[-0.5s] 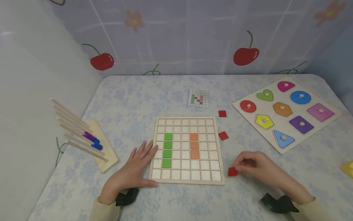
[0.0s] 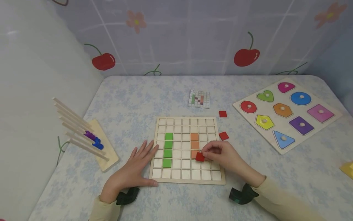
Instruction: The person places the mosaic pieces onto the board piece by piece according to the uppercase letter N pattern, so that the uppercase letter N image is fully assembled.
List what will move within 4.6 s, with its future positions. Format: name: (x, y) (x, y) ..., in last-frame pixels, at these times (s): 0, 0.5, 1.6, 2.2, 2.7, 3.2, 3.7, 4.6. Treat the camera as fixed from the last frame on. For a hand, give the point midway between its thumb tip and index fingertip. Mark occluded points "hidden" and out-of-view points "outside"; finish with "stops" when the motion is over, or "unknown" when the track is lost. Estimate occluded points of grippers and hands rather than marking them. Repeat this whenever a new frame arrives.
red square mosaic tile: (200, 157) (196, 163) stops
red square mosaic tile: (223, 136) (223, 136) (223, 137) (223, 136) (224, 135) (198, 137) (187, 147) (186, 154)
right hand: (204, 155) (199, 160) (226, 132) (225, 136) (226, 134) (203, 135) (191, 145) (190, 150)

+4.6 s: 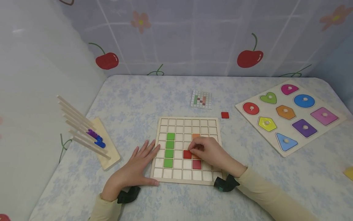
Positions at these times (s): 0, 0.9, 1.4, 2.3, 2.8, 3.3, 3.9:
red square mosaic tile: (225, 115) (225, 115) (222, 117) (226, 112) (190, 128) (179, 142) (179, 145)
right hand: (191, 151) (223, 113) (224, 116) (229, 109) (194, 125) (183, 139) (183, 137)

